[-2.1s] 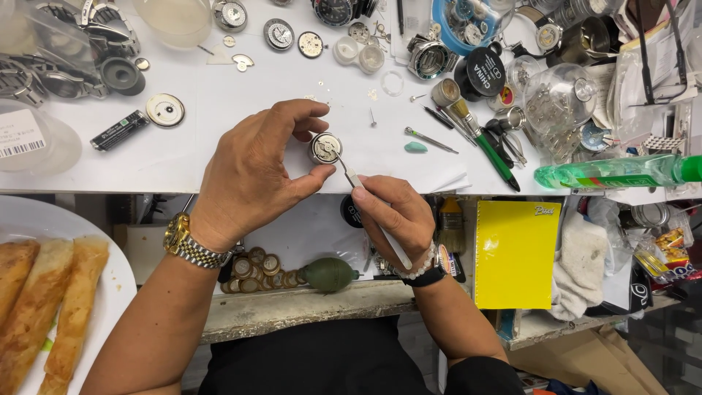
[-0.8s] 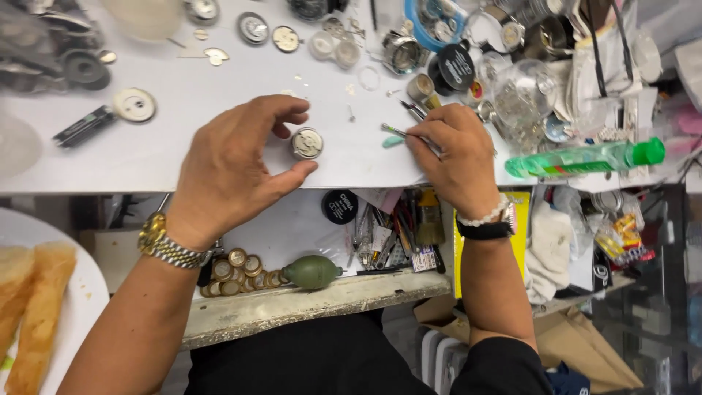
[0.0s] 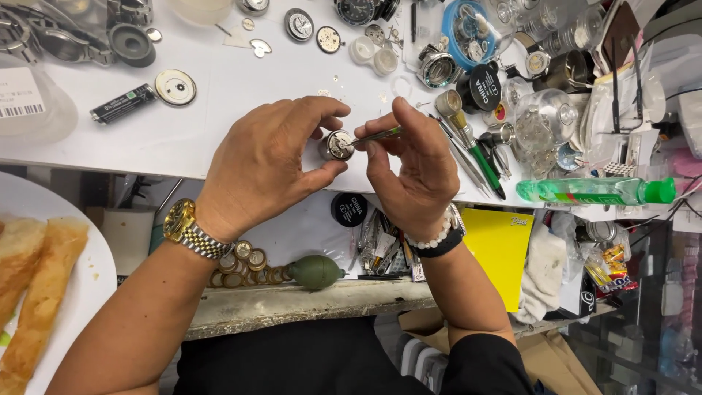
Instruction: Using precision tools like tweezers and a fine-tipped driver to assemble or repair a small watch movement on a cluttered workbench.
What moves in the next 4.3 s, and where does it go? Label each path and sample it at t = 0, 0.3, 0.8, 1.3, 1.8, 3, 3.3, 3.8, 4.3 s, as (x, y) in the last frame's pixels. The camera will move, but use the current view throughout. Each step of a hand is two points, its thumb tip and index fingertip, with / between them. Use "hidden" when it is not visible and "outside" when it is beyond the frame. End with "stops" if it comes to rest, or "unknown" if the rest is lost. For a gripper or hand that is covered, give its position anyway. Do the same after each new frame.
small precision screwdriver with green end: (375, 136) (373, 136) (368, 137) (367, 133) (369, 135) (365, 135) (362, 135) stops
right hand: (370, 142)/(402, 107) (369, 145)/(396, 112) (367, 145)/(390, 112) (368, 135)/(388, 103) (362, 134)/(378, 112) (369, 136)/(380, 110) (365, 138)/(372, 114) (360, 143)/(373, 107) (358, 142)/(370, 116)

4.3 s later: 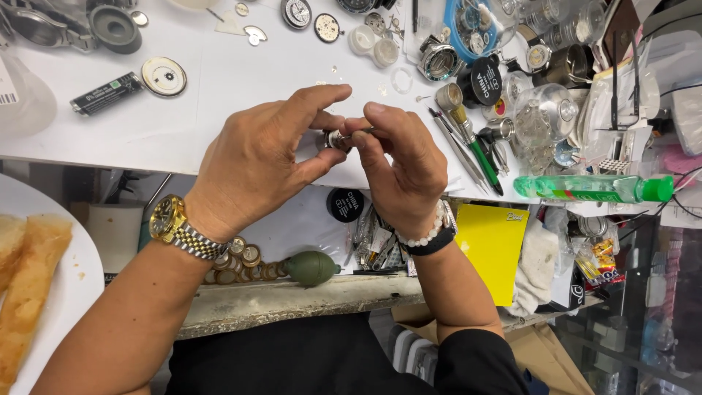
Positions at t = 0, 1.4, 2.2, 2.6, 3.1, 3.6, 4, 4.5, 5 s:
small precision screwdriver with green end: (362, 132) (371, 121) (456, 148) stops
small lump of teal cleaning putty: hidden hidden (421, 144) (382, 133) (345, 136) (420, 153) (422, 145) stops
left hand: (341, 154)/(342, 90) (338, 156)/(339, 91) (345, 159)/(350, 67) (344, 166)/(341, 55) (345, 163)/(343, 55) (339, 154)/(355, 59) (351, 164)/(355, 62) (345, 166)/(358, 67) (341, 158)/(356, 61)
right hand: (361, 138)/(374, 112) (356, 126)/(387, 92) (447, 148)/(456, 132) (386, 140)/(391, 129) (359, 138)/(354, 126) (433, 150)/(438, 142) (469, 166)/(475, 154) (469, 168)/(472, 158) (507, 157)/(505, 159)

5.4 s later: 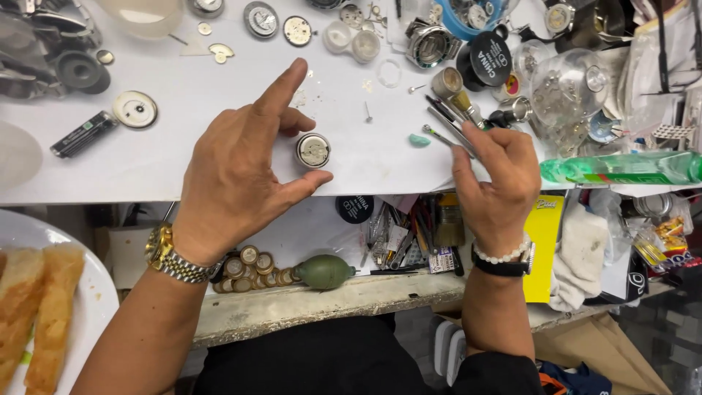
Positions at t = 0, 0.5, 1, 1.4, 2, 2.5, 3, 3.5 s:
steel tweezers: (458, 137) (464, 143) (470, 148) stops
small lump of teal cleaning putty: (418, 140) (443, 148) (435, 172) (408, 172) (405, 182) (371, 165) (329, 166) (327, 153)
left hand: (333, 175)/(292, 74) (330, 169)/(289, 77) (313, 182)/(304, 76) (319, 182)/(297, 85) (302, 170)/(298, 87) stops
right hand: (461, 143)/(469, 125) (431, 144)/(439, 130) (415, 168)/(420, 152) (408, 174)/(401, 161) (391, 180)/(393, 176) (354, 176)/(365, 152) (337, 178)/(344, 166) (335, 164)/(343, 153)

